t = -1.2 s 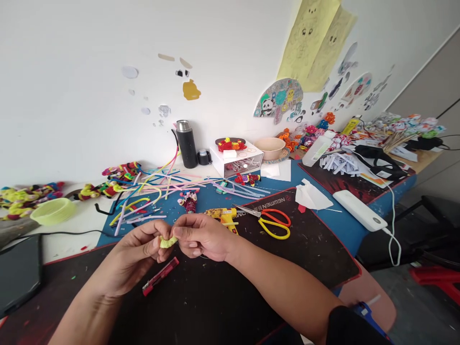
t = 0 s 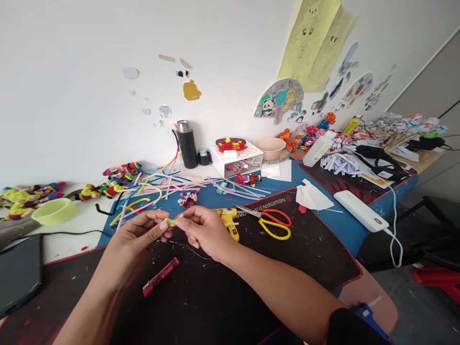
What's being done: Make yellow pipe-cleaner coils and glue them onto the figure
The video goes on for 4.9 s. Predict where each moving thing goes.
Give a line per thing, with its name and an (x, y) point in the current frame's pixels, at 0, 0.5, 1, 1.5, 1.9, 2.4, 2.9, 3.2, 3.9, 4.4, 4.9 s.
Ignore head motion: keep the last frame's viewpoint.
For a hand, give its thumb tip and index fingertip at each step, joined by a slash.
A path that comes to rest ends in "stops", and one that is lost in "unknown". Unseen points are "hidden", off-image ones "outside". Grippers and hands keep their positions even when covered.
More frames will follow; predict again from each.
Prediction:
small yellow pipe-cleaner coil: (172, 222) (172, 229) (172, 236) (173, 225) (176, 224) (176, 227) (176, 227) (174, 230) (169, 234) stops
left hand: (170, 223)/(168, 216) (173, 229)/(171, 227) (176, 235)/(174, 235) (173, 225)/(172, 226) (173, 224)/(173, 226) (176, 229)/(175, 226) (174, 227)/(175, 226) (175, 236)/(177, 215) (175, 237)/(174, 229) (176, 237)/(176, 230) (170, 235)/(174, 226)
right hand: (172, 219)/(180, 222) (167, 227)/(178, 229) (165, 234)/(177, 237) (170, 223)/(178, 224) (172, 221)/(180, 223) (171, 223)/(181, 226) (170, 224)/(180, 227) (169, 225)/(180, 229) (162, 232)/(176, 235) stops

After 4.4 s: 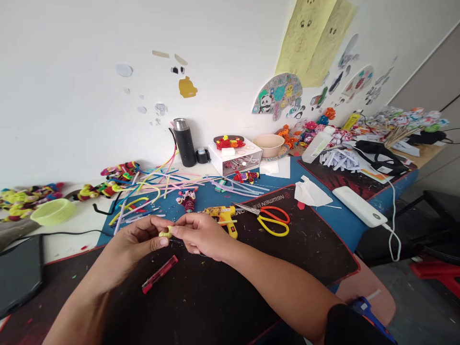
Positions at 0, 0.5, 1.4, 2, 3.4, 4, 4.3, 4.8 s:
small yellow pipe-cleaner coil: (165, 234) (166, 235) (166, 236) (171, 225) stops
left hand: (173, 235)/(173, 228) (166, 233)/(171, 225) (166, 233)/(169, 229) (166, 231)/(168, 223) (170, 227)/(171, 223) stops
right hand: (160, 229)/(173, 233) (159, 231)/(174, 233) (160, 234)/(173, 235) (167, 220)/(178, 224) (169, 220)/(177, 221) (166, 224)/(177, 222) (167, 220)/(176, 221) (169, 219)/(178, 219)

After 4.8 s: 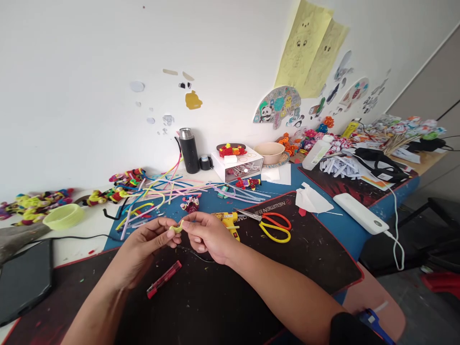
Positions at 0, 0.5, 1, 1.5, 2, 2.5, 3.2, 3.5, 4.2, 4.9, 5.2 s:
yellow pipe-cleaner length: hidden hidden hidden (196, 239) (196, 239) (203, 233) (182, 234) (189, 252) (186, 261) (181, 272) (173, 273)
scissors with red and yellow handles: (264, 222) (264, 222) (264, 222) (264, 222) (264, 222) (264, 222) (264, 222) (264, 222) (264, 222) (266, 205) (226, 237)
right hand: (176, 224)/(183, 224) (175, 227)/(183, 226) (176, 227)/(184, 228) (189, 212)/(192, 221) (200, 290)/(206, 294) (210, 236)/(211, 233) (190, 237)/(195, 240) (191, 251)/(195, 252) (272, 229)/(265, 219) (270, 217)/(266, 217) (230, 247)/(224, 240)

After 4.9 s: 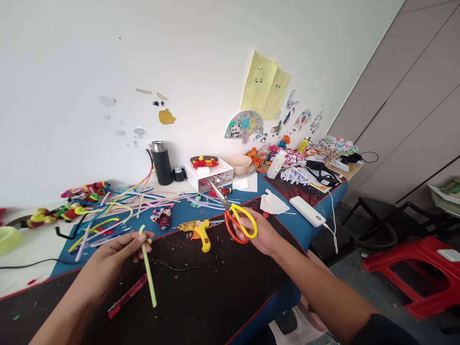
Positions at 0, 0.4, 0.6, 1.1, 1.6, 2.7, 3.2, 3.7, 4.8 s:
yellow pipe-cleaner length: (149, 270) (140, 275) (131, 281) (122, 288) (120, 289) (87, 298) (90, 296) (98, 280) (141, 244)
scissors with red and yellow handles: (231, 209) (193, 238) (187, 240) (182, 247) (180, 238) (179, 251) (180, 250) (182, 249) (182, 258)
left hand: (150, 237)/(151, 240) (149, 237)/(149, 243) (146, 236)/(145, 248) (148, 238)/(141, 252) (143, 234)/(147, 244) (144, 237)/(137, 250) (143, 237)/(138, 250) (139, 231)/(133, 254) (152, 242)/(151, 246)
right hand: (234, 219)/(232, 220) (197, 247)/(193, 244) (195, 249)/(189, 249) (185, 243)/(164, 246) (192, 219)/(168, 246) (167, 267)/(173, 253) (174, 263)/(174, 254) (182, 258)/(179, 259) (186, 265)/(188, 267)

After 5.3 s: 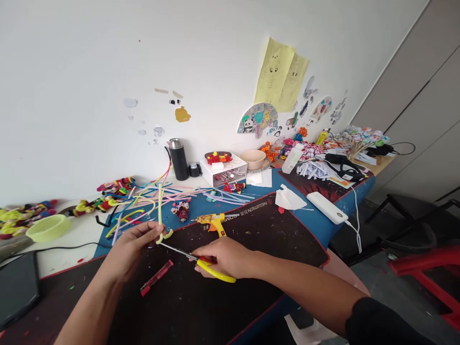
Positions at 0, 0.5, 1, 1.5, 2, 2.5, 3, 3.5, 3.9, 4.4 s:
yellow pipe-cleaner length: (160, 211) (132, 224) (168, 214) (138, 216) (181, 215) (158, 217) (149, 222) (180, 216) (174, 227) (162, 220)
scissors with red and yellow handles: (198, 261) (202, 242) (196, 262) (202, 247) (196, 259) (199, 260) (203, 252) (194, 260) (194, 269) (203, 249)
left hand: (166, 227)/(162, 231) (166, 223)/(162, 225) (173, 231)/(165, 236) (166, 222)/(162, 231) (173, 229)/(170, 234) (170, 225)/(164, 236) (171, 224)/(167, 228) (174, 228)/(168, 235) (176, 234)/(165, 245) (175, 229)/(168, 236)
right hand: (196, 273)/(194, 271) (196, 252)/(192, 249) (196, 274)/(203, 274) (194, 260)/(190, 253) (193, 273)/(190, 268) (193, 274)/(189, 265) (195, 265)/(192, 257) (191, 274)/(191, 274) (189, 285)/(190, 280) (192, 263)/(191, 254)

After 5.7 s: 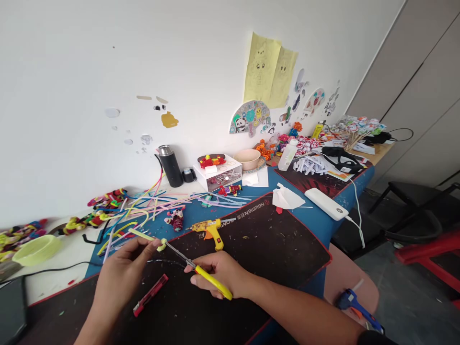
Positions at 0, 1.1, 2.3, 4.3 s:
yellow pipe-cleaner length: (144, 236) (173, 240) (166, 244) hidden
scissors with red and yellow handles: (196, 268) (192, 270) (196, 273) (229, 278)
right hand: (185, 286)/(182, 276) (182, 293)/(179, 277) (184, 292)/(180, 279) (219, 311)/(214, 297)

